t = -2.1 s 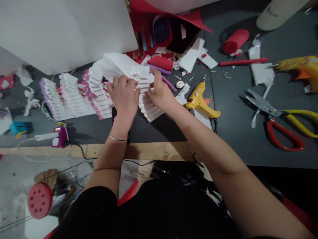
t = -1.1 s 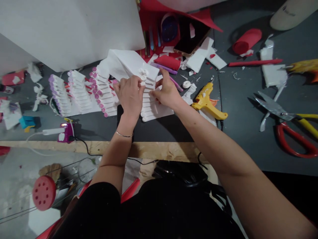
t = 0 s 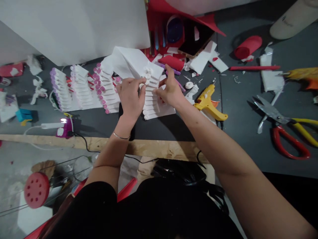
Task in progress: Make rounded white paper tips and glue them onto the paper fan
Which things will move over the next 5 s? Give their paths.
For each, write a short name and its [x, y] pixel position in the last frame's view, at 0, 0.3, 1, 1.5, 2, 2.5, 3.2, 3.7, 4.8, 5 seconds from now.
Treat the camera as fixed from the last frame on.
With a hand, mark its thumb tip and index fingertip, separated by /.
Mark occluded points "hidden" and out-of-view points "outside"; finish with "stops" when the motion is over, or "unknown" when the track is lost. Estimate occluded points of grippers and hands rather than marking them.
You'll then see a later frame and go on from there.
white paper fan with rounded white tips: [155, 96] [155, 95] [161, 100] [168, 99] [168, 99] [167, 89] stops
crumpled white paper scrap: [192, 94] [192, 94] [192, 94] [192, 94] [192, 94] [192, 94] [192, 94] [191, 92] [198, 120] [192, 121]
left hand: [145, 86]/[146, 83] [150, 88]/[148, 82] [147, 87]/[142, 95] [161, 93]/[164, 90] [160, 92]/[163, 87] [176, 122]/[180, 116] [189, 116]/[182, 117] [200, 129]/[189, 126] [204, 122]/[191, 122] [202, 116]/[191, 120]
right hand: [152, 92]/[160, 64] [153, 92]/[160, 64] [162, 97]/[174, 64] [169, 98]/[185, 66] [166, 97]/[181, 68] [214, 76]/[213, 79] [198, 78]/[197, 78] [196, 81]/[193, 82] [208, 113]/[207, 108] [224, 106]/[223, 104]

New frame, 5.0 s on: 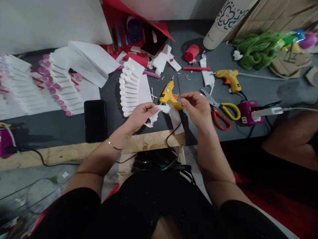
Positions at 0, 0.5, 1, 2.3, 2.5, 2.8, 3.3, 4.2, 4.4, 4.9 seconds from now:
small yellow hot glue gun: [169, 96] [175, 92] [187, 84] [186, 86] stops
crumpled white paper scrap: [157, 114] [162, 113] [157, 109] [175, 80] stops
long white paper strip: [176, 121] [176, 121] [176, 121] [170, 119] [165, 122] [163, 120] [159, 124] stops
left hand: [164, 108]/[158, 114] [164, 117]/[165, 114] [162, 108]/[158, 107] [156, 120]/[151, 121] [153, 120]/[152, 122] [148, 120]/[149, 123] [145, 130]/[145, 130] [145, 127]/[140, 130] [145, 128]/[142, 128] [143, 127]/[142, 129]
right hand: [180, 100]/[180, 98] [182, 103]/[180, 99] [192, 97]/[193, 88] [175, 121]/[177, 122] [170, 120]/[170, 122] [173, 115]/[170, 119] [172, 123]/[172, 124] [174, 122]/[172, 123] [174, 122]/[172, 124] [171, 121]/[171, 122]

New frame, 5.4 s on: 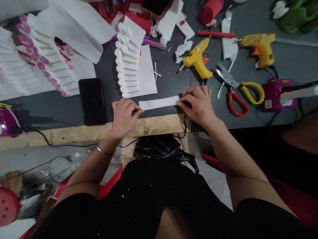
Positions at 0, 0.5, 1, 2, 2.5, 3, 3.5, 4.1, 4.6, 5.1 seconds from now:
left hand: [143, 109]/[140, 113] [142, 109]/[140, 111] [144, 110]/[145, 112] [144, 107]/[140, 112] [142, 107]/[140, 109] [144, 109]/[145, 112] [144, 108]/[143, 110] [142, 106]/[141, 109] [142, 105]/[140, 109] [144, 108]/[145, 109]
right hand: [178, 102]/[178, 104] [178, 101]/[179, 102] [177, 103]/[175, 107] [178, 101]/[174, 102] [175, 101]/[179, 103] [178, 102]/[173, 108] [178, 102]/[175, 109] [176, 100]/[175, 102] [174, 99]/[179, 103] [177, 101]/[177, 108]

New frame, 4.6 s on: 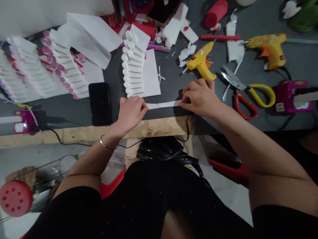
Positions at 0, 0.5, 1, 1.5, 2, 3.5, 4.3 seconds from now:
long white paper strip: [163, 104] [164, 104] [162, 104] [163, 105] [165, 105] [171, 97] [191, 59]
left hand: [146, 107]/[144, 111] [148, 110]/[149, 111] [149, 108]/[148, 109] [146, 108]/[145, 111] [148, 106]/[150, 108] [155, 105]/[155, 107] [178, 82]/[164, 87]
right hand: [178, 102]/[183, 105] [181, 104]/[180, 110] [177, 102]/[177, 106] [178, 102]/[177, 104] [177, 101]/[178, 102] [186, 93]/[188, 96] [173, 71]/[172, 76]

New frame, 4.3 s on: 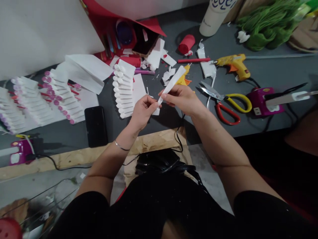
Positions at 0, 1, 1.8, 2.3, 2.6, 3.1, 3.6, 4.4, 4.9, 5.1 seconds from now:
long white paper strip: [171, 84] [172, 92] [169, 80] [177, 85] [179, 83] [174, 82] [171, 84] [174, 78] [178, 82] [171, 81]
left hand: [163, 103]/[153, 106] [167, 102]/[162, 112] [156, 100]/[157, 103] [163, 103]/[162, 96] [165, 102]/[163, 104] [160, 99]/[159, 106] [162, 108]/[163, 107] [161, 108]/[159, 110] [164, 108]/[156, 104] [164, 109]/[158, 105]
right hand: [157, 96]/[159, 97] [177, 76]/[178, 89] [180, 75]/[178, 87] [160, 93]/[163, 99] [162, 96]/[166, 99] [160, 98]/[162, 102] [161, 100]/[166, 105] [158, 105]/[164, 106] [156, 107]/[160, 107] [158, 105]/[163, 108]

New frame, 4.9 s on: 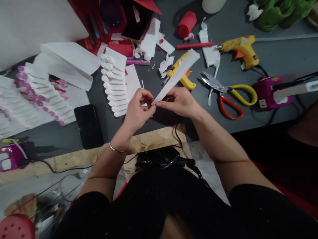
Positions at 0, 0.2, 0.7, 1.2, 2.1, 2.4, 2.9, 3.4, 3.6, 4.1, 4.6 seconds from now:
long white paper strip: [176, 75] [168, 74] [163, 81] [162, 71] [164, 77] [160, 79] [160, 77] [161, 79] [161, 79] [159, 80] [157, 78]
left hand: [161, 105]/[152, 101] [161, 107]/[154, 102] [157, 107]/[161, 106] [160, 107]/[155, 107] [160, 108]/[161, 104] [159, 109]/[157, 109] [159, 107]/[154, 110] [161, 105]/[149, 108] [161, 106]/[150, 107] [161, 108]/[158, 106] [161, 107]/[153, 107]
right hand: [152, 106]/[157, 104] [154, 103]/[160, 105] [156, 106]/[163, 108] [157, 107]/[160, 106] [157, 103]/[161, 107] [157, 108]/[160, 107] [153, 107]/[160, 107] [153, 107]/[158, 108] [154, 108]/[158, 107] [157, 104]/[160, 105] [156, 102]/[159, 102]

